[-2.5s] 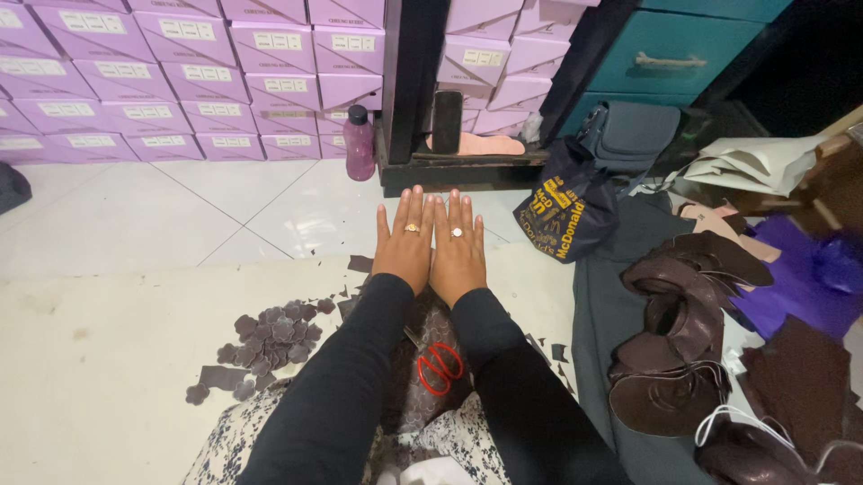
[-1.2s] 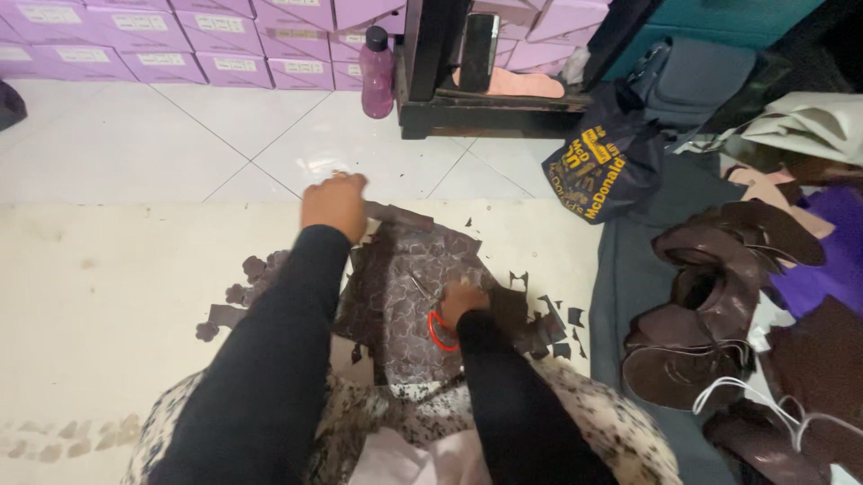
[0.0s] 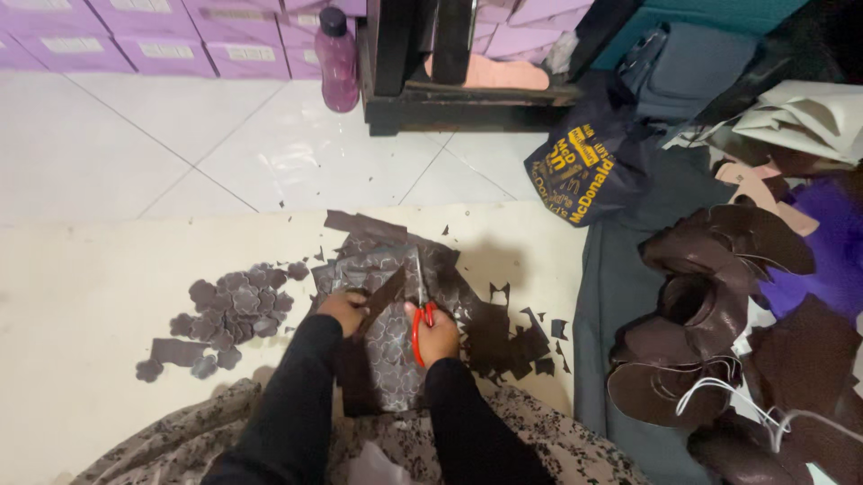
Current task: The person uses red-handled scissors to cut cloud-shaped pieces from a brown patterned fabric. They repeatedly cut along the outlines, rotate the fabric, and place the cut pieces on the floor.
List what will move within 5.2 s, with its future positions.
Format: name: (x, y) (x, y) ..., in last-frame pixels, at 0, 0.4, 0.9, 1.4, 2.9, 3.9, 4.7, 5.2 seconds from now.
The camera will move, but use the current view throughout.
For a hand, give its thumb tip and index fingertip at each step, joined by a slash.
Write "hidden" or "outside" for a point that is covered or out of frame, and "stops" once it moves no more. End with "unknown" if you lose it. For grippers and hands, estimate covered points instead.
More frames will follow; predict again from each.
red-handled scissors: (423, 307) (441, 223) (578, 165) (613, 188) (450, 245) (444, 235) (434, 235) (477, 220)
brown fabric strip with flower outlines: (382, 298) (381, 239) (422, 186) (447, 166) (336, 178) (340, 173) (313, 159) (444, 140)
left hand: (379, 305)/(377, 296) (357, 251)/(376, 240) (429, 197)/(433, 195) (476, 235)/(456, 187) (424, 162)/(439, 178) (419, 158)/(433, 173) (396, 151)/(409, 162) (408, 175)/(403, 207)
right hand: (399, 295)/(414, 315) (413, 218)/(420, 233) (480, 174)/(505, 171) (505, 176)/(534, 181) (427, 231)/(396, 213) (429, 212)/(395, 226) (418, 217)/(408, 252) (456, 211)/(457, 243)

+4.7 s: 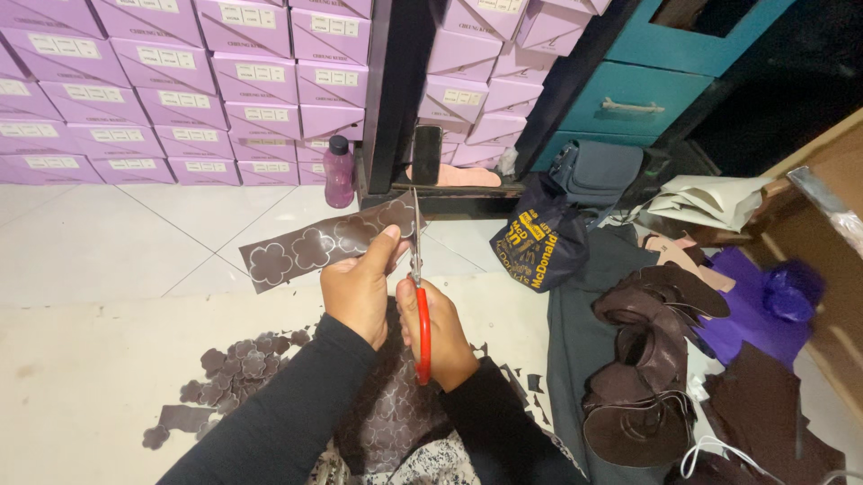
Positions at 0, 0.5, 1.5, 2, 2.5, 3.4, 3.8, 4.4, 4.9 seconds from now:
red-handled scissors: (418, 286) (448, 276) (426, 298) (425, 298) (423, 295) (432, 287) (436, 279) (431, 292) (431, 289)
brown fabric strip with flower outlines: (330, 242) (422, 227) (391, 245) (390, 245) (387, 240) (389, 231) (400, 238) (337, 242) (337, 246)
left hand: (389, 235)/(398, 243) (398, 251)/(394, 277) (402, 247)/(404, 248) (401, 246)/(405, 245) (397, 242)/(400, 241) (398, 235)/(400, 236) (389, 236)/(362, 240) (396, 230)/(401, 233) (402, 236)/(404, 241)
right hand: (406, 280)/(398, 310) (433, 276)/(436, 303) (419, 302)/(412, 328) (418, 304)/(409, 326) (409, 299)/(406, 321) (420, 292)/(402, 305) (417, 288)/(439, 313) (420, 292)/(412, 319) (421, 287)/(414, 319)

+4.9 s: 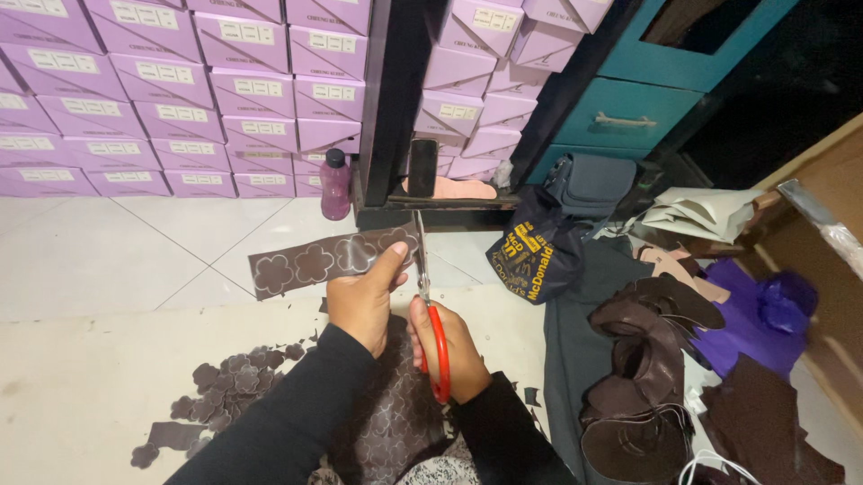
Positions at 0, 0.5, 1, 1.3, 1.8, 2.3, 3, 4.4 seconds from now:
brown fabric strip with flower outlines: (334, 259) (321, 259) (322, 245) (322, 243) (322, 238) (321, 240) (318, 232) (325, 215)
left hand: (398, 250)/(401, 254) (390, 247)/(391, 247) (389, 246)/(391, 245) (387, 242)/(390, 240) (390, 245)/(393, 248) (392, 248)/(396, 252) (387, 249)/(390, 253) (390, 253)/(388, 252)

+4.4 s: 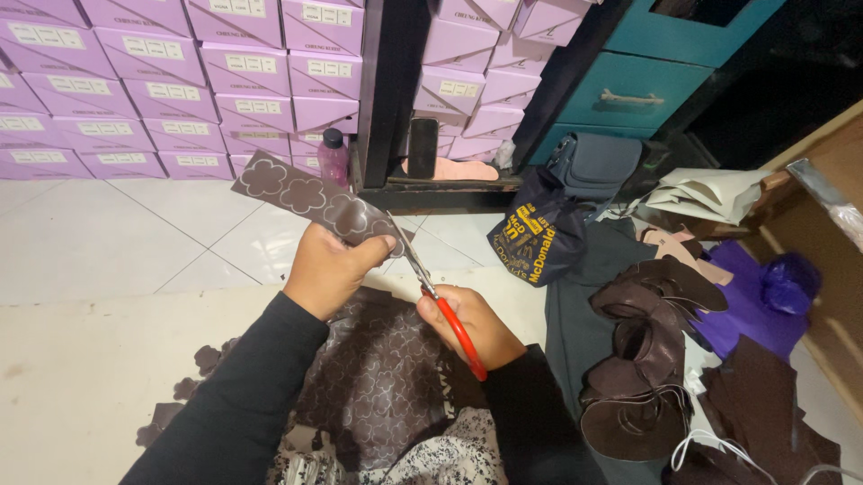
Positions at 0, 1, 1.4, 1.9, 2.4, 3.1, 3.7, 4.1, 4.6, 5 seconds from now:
brown fabric strip with flower outlines: (320, 202) (340, 209) (344, 218) (343, 225) (336, 225) (335, 210) (328, 188) (392, 219) (399, 201) (402, 194)
left hand: (388, 242)/(386, 241) (399, 243)/(397, 235) (401, 241)/(404, 239) (401, 246)/(401, 243) (399, 242)/(399, 238) (395, 241)/(395, 229) (373, 232)/(377, 216) (390, 236)/(380, 202) (400, 236)/(386, 207) (402, 232)/(390, 204)
right hand: (421, 299)/(424, 323) (428, 294)/(424, 318) (429, 288)/(426, 318) (427, 290)/(425, 321) (421, 286)/(424, 319) (423, 289)/(427, 321) (432, 283)/(429, 316) (423, 297)/(414, 324) (417, 299)/(413, 315) (421, 291)/(418, 314)

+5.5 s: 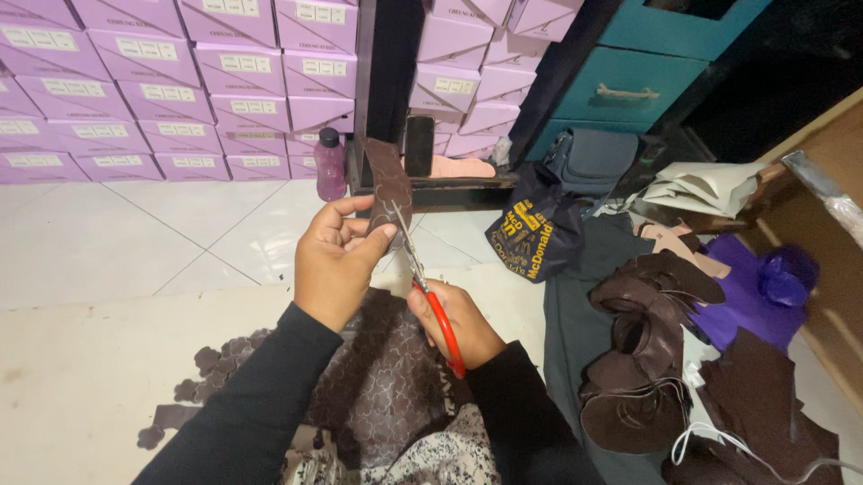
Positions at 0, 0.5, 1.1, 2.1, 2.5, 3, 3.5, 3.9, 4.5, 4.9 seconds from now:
left hand: (388, 231)/(376, 204) (389, 238)/(381, 205) (391, 236)/(382, 203) (395, 242)/(389, 219) (400, 244)/(395, 220) (400, 245)/(394, 225) (402, 243)/(392, 214) (400, 240)/(391, 211) (404, 246)/(394, 216) (401, 245)/(391, 218)
right hand: (411, 294)/(413, 316) (413, 295)/(408, 306) (414, 290)/(404, 301) (418, 296)/(414, 312) (422, 295)/(419, 316) (422, 296)/(419, 318) (417, 296)/(412, 311) (420, 292)/(419, 310) (420, 296)/(416, 309) (418, 290)/(415, 304)

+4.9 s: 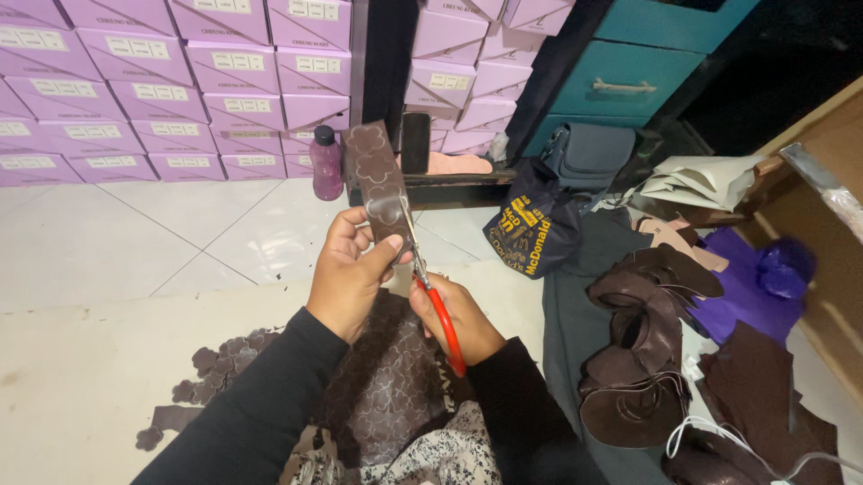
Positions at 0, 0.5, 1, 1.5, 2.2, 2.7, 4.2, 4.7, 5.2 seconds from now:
brown fabric strip with flower outlines: (379, 185) (372, 193) (375, 185) (380, 191) (390, 199) (394, 198) (388, 204) (383, 214) (402, 219)
left hand: (395, 242)/(384, 215) (392, 237)/(379, 213) (387, 235)/(376, 212) (384, 232)/(375, 210) (389, 239)/(376, 214) (391, 237)/(377, 216) (384, 240)/(372, 221) (377, 238)/(364, 216) (390, 237)/(396, 239)

